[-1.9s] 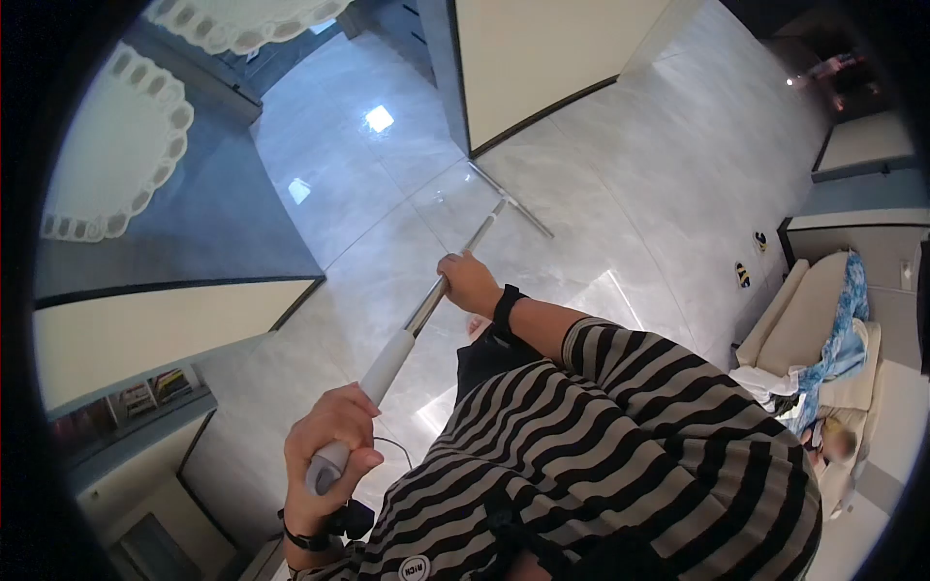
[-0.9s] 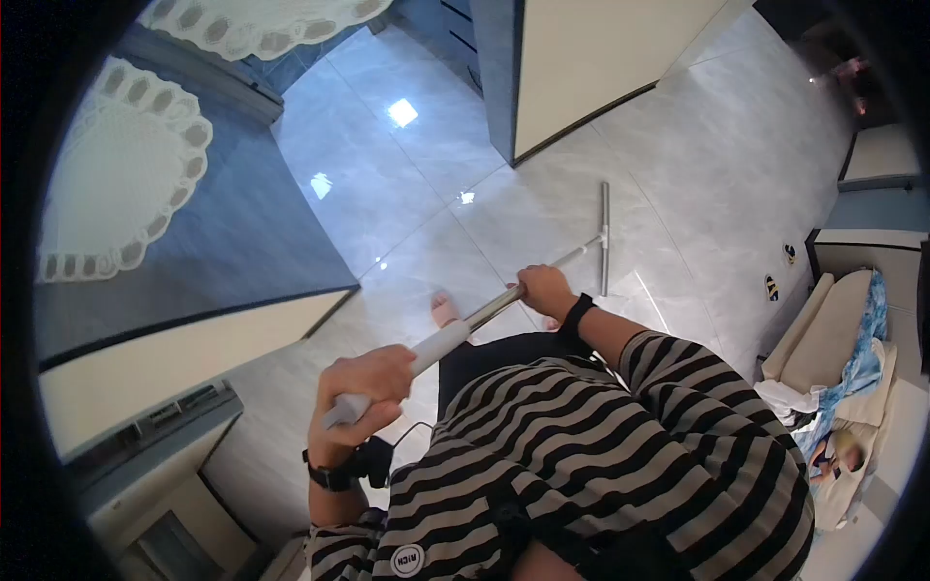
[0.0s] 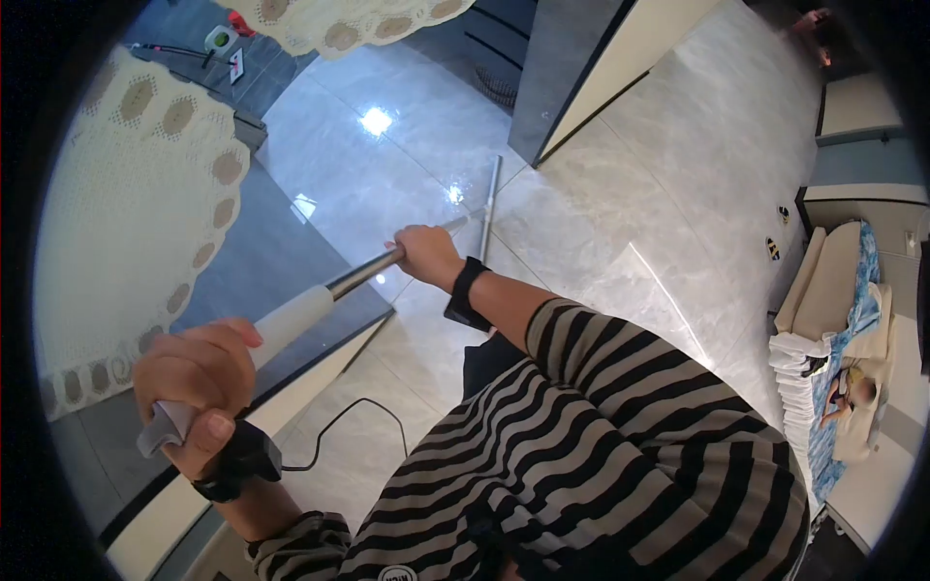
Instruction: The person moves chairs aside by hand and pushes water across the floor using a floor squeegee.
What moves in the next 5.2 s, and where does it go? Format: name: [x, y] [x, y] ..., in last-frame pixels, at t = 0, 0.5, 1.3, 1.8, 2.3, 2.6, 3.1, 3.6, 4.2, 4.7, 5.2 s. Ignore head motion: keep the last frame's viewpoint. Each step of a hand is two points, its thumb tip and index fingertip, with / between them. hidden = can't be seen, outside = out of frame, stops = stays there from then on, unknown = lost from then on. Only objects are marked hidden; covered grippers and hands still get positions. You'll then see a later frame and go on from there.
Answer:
long-handled floor squeegee: [389, 259] [364, 204] [405, 240] [409, 129] [366, 69] [452, 236] [618, 438] [674, 407] [495, 294] [698, 330] [779, 365]
left hand: [233, 425]/[216, 412] [88, 351]/[102, 355] [196, 292]/[207, 296] [425, 114]/[384, 96] [444, 131]/[441, 154] [433, 229]/[449, 189] [582, 405]/[580, 394] [649, 387]/[646, 379] [454, 292]/[452, 287] [654, 341]/[647, 334] [765, 375]/[763, 366]
right hand: [389, 245]/[405, 251] [366, 213]/[375, 211] [432, 245]/[441, 245] [384, 131]/[383, 133] [331, 22]/[340, 30] [356, 165]/[399, 155] [632, 571]/[605, 538] [684, 427]/[680, 434] [366, 256]/[378, 256] [737, 380]/[721, 386] [796, 368]/[797, 369]

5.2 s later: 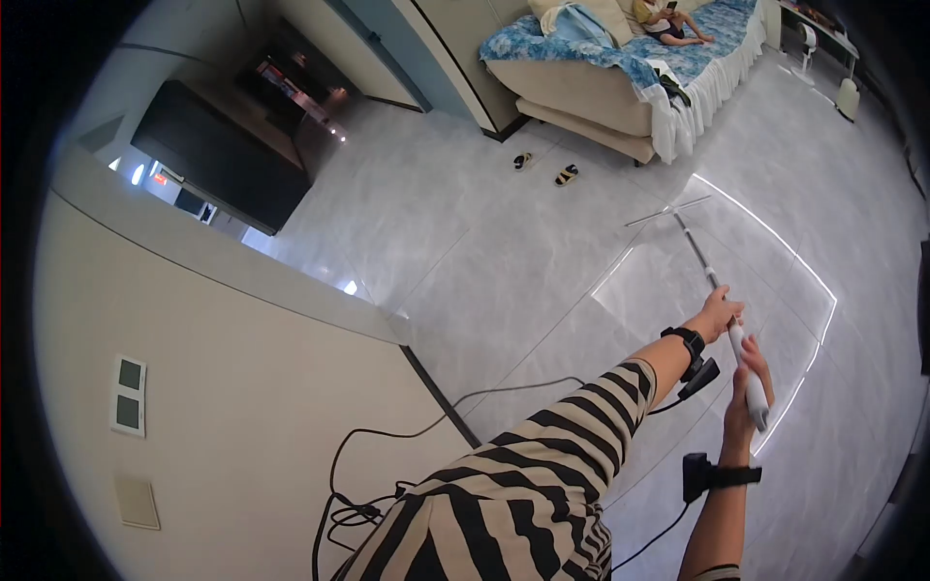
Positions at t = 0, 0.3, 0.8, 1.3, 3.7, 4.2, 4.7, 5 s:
long-handled floor squeegee: [731, 320] [717, 345] outside [746, 572] hidden hidden hidden [755, 303]
left hand: [741, 306]/[726, 287] [727, 324]/[723, 324] [791, 535]/[801, 557] unknown
right hand: [742, 369]/[743, 358] [720, 371]/[724, 369] outside unknown

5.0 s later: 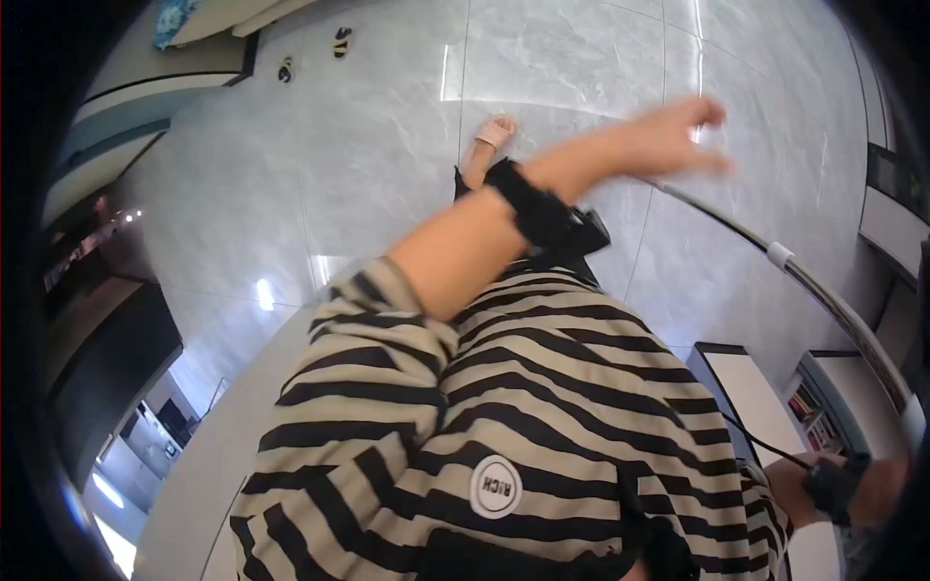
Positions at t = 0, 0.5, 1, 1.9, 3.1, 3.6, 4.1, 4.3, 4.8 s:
long-handled floor squeegee: [779, 256] outside outside [739, 362] [732, 380] [634, 287] [650, 459] [645, 475] [707, 432]
left hand: [726, 192]/[715, 119] outside outside [725, 348]/[723, 345] [713, 365]/[716, 362] [582, 235]/[571, 223] [639, 440]/[637, 432] [630, 455]/[631, 450] [688, 383]/[690, 373]

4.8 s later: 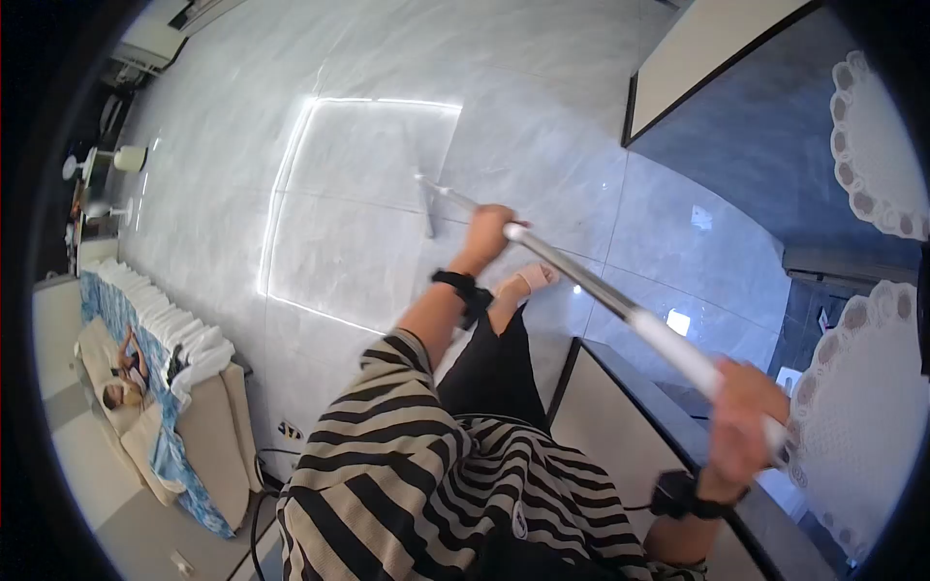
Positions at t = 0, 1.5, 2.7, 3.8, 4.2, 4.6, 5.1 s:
long-handled floor squeegee: [520, 234] [794, 232] [860, 256] [856, 309] [861, 322] [851, 338] [838, 302]
left hand: [525, 229]/[508, 230] [750, 255]/[737, 250] [818, 264]/[816, 260] [824, 306]/[827, 304] [831, 319]/[833, 318] [823, 337]/[825, 337] [804, 300]/[806, 301]
right hand: [730, 413]/[732, 400] [920, 337]/[913, 330] unknown

